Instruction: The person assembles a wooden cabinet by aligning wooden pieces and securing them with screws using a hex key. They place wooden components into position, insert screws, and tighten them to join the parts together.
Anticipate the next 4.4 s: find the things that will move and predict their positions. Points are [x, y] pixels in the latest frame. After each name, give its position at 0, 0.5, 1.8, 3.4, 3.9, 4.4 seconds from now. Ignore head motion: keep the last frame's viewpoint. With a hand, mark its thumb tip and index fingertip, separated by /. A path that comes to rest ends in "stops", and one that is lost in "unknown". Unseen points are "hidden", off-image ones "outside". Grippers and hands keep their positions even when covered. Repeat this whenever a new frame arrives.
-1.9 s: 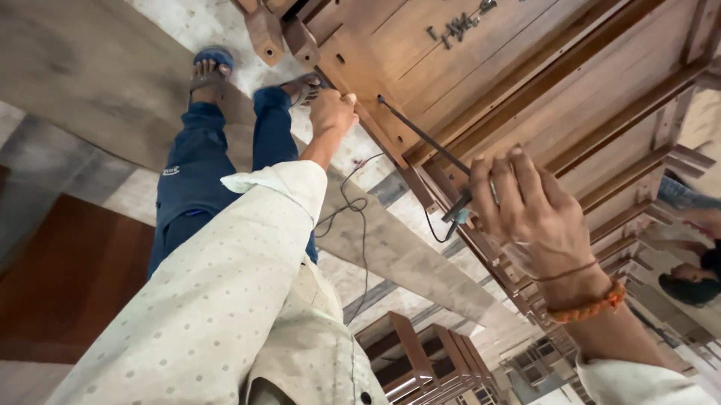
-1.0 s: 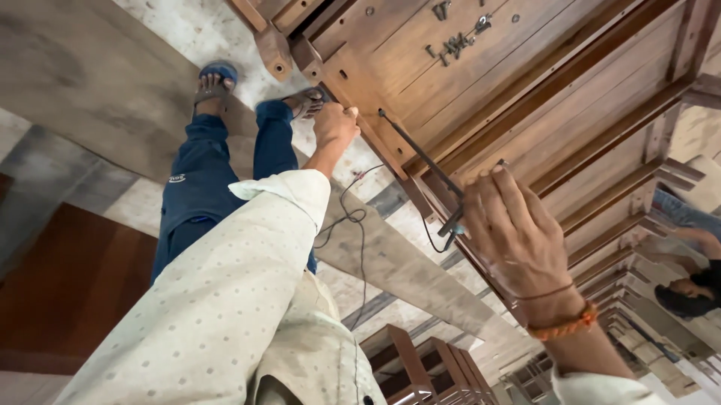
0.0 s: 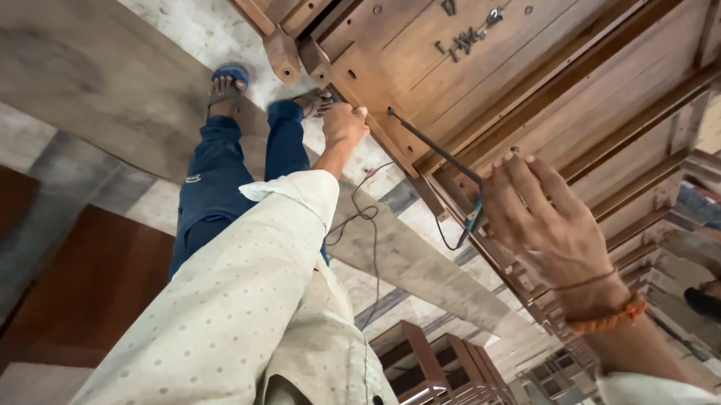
left hand: [364, 107]/[363, 122] [365, 111]/[363, 124] [358, 91]/[343, 89] [352, 147]/[336, 135] [319, 136]/[304, 120] [339, 95]/[331, 95]
right hand: [516, 179]/[494, 167] [506, 207]/[502, 193] [482, 177]/[479, 164] unknown

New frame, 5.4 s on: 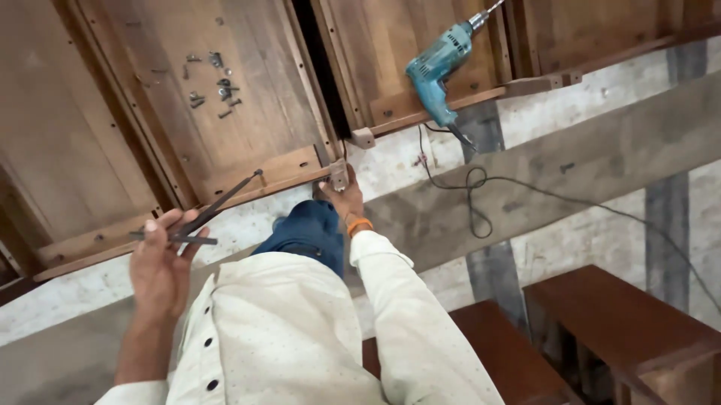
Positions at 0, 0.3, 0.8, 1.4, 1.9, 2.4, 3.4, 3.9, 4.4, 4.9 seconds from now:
black T-handle hex key: [203, 216] [218, 210] [220, 207] [213, 211] [216, 206] [214, 208] [227, 207] [285, 214] [292, 215] [277, 224]
left hand: [149, 226]/[176, 216] [162, 221]/[187, 211] [170, 215]/[192, 205] [165, 217]/[188, 209] [168, 212]/[190, 205] [167, 211]/[190, 204] [206, 206]/[223, 199] [304, 239]/[303, 214] [287, 230]/[282, 215] [299, 219]/[299, 217]
right hand: [322, 186]/[348, 164] [331, 179]/[348, 157] [336, 176]/[348, 156] [345, 184]/[343, 168] [357, 180]/[340, 176] [354, 173]/[338, 172] [340, 164]/[338, 158] [316, 238]/[292, 217] [305, 230]/[305, 222] [295, 232]/[294, 230]

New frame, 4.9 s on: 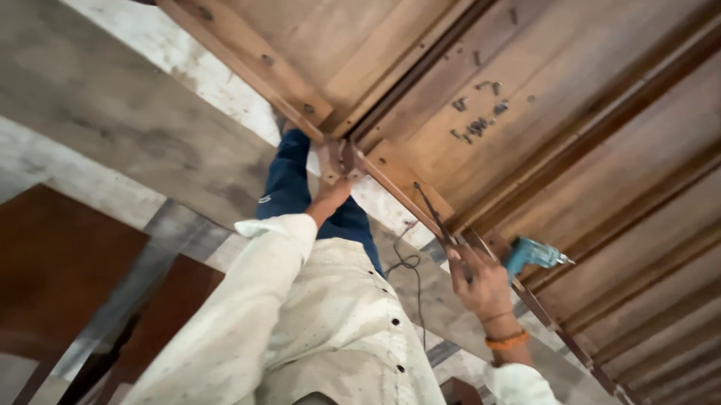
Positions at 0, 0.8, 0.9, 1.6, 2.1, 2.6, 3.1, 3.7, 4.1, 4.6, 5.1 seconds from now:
black T-handle hex key: [442, 228] [456, 227] [457, 225] [472, 226] [472, 237] [425, 234] [421, 280] [240, 274] [245, 269] [246, 281] [241, 285]
dark metal screw: hidden hidden hidden hidden hidden hidden [483, 116] [502, 131] [471, 202] [438, 198] [437, 191]
left hand: [353, 178]/[350, 174] [357, 176]/[350, 170] [361, 173]/[355, 165] [353, 184]/[373, 172] [429, 227]/[437, 212] [438, 238]/[443, 228] [428, 267]/[439, 260] [266, 274]/[259, 264] [260, 273]/[258, 264] [264, 280]/[261, 273] [262, 289]/[259, 281]
right hand: [454, 253]/[450, 249] [460, 240]/[457, 251] [462, 240]/[458, 251] [484, 243]/[478, 234] [484, 246]/[481, 238] [506, 208]/[498, 203] [482, 115]/[488, 113] [509, 136]/[512, 129] [470, 205]/[473, 199] [448, 205]/[444, 201] [441, 191]/[439, 187]

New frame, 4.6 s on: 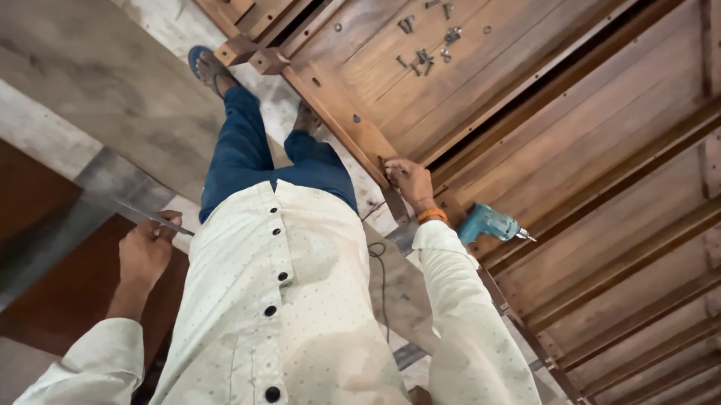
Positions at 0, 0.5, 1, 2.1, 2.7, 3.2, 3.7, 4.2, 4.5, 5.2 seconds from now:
black T-handle hex key: [155, 219] [149, 224] [155, 215] [164, 180] [370, 223] [442, 240] [421, 226] [426, 223] [424, 216] [427, 212]
dark metal screw: [383, 162] [384, 157] [385, 158] [387, 153] [398, 170] [398, 170] [398, 170] [401, 168] [395, 161] [400, 171]
left hand: [177, 221]/[176, 215] [174, 231]/[173, 224] [180, 226]/[179, 215] [185, 196]/[179, 179] [310, 193]/[322, 177] [186, 143]/[185, 132] [202, 124]/[197, 115] [191, 123]/[187, 114] stops
right hand: [391, 169]/[389, 165] [387, 156]/[385, 152] [388, 155]/[384, 154] [383, 155]/[390, 147] [392, 249]/[397, 233] [451, 255]/[457, 249] [433, 249]/[437, 244] [438, 245]/[448, 240] [435, 243]/[442, 229] [442, 236]/[441, 206]

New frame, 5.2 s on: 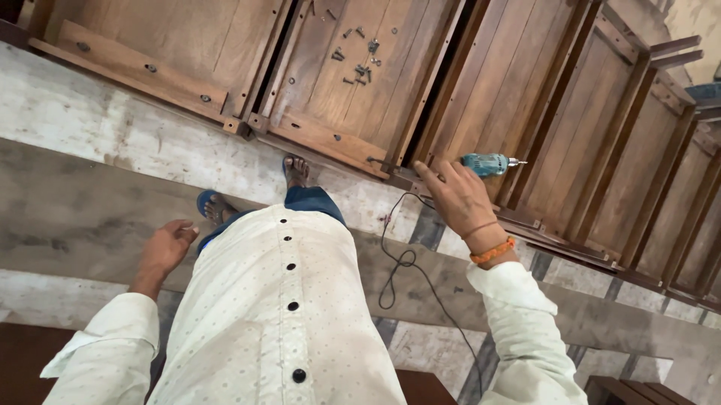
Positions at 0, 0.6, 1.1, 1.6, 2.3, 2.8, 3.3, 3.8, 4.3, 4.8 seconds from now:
black T-handle hex key: [412, 174] [410, 164] [416, 162] [412, 161] [414, 155] [415, 153] [408, 160] [413, 155] [412, 152] [408, 150]
right hand: [437, 185]/[419, 162] [431, 174]/[414, 157] [432, 169]/[435, 150] [432, 169]/[427, 154] [433, 163]/[432, 147] [437, 164]/[435, 150] [423, 165]/[423, 152] [430, 156]/[441, 140] [434, 162]/[426, 147] [423, 157]/[421, 143]

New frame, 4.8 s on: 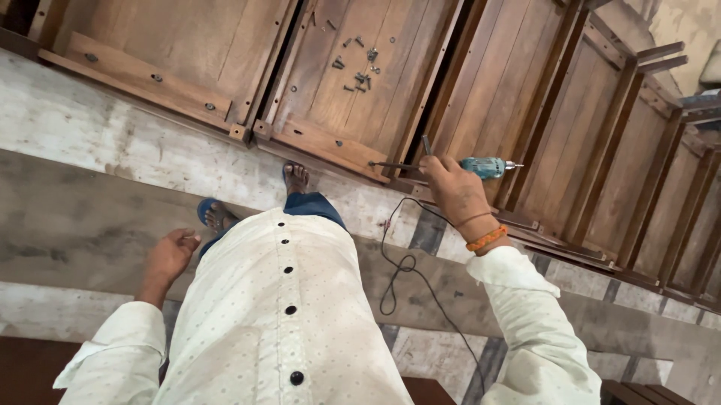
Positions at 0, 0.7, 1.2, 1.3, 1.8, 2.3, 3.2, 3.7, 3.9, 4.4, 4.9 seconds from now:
right hand: [426, 175]/[425, 161] [432, 174]/[432, 156] [438, 180]/[428, 161] [444, 181]/[427, 160] [429, 185]/[438, 160] [429, 183]/[425, 166] [443, 172]/[442, 155] [442, 177]/[447, 160] [429, 178]/[445, 152] [429, 181]/[422, 158] [442, 163]/[435, 152]

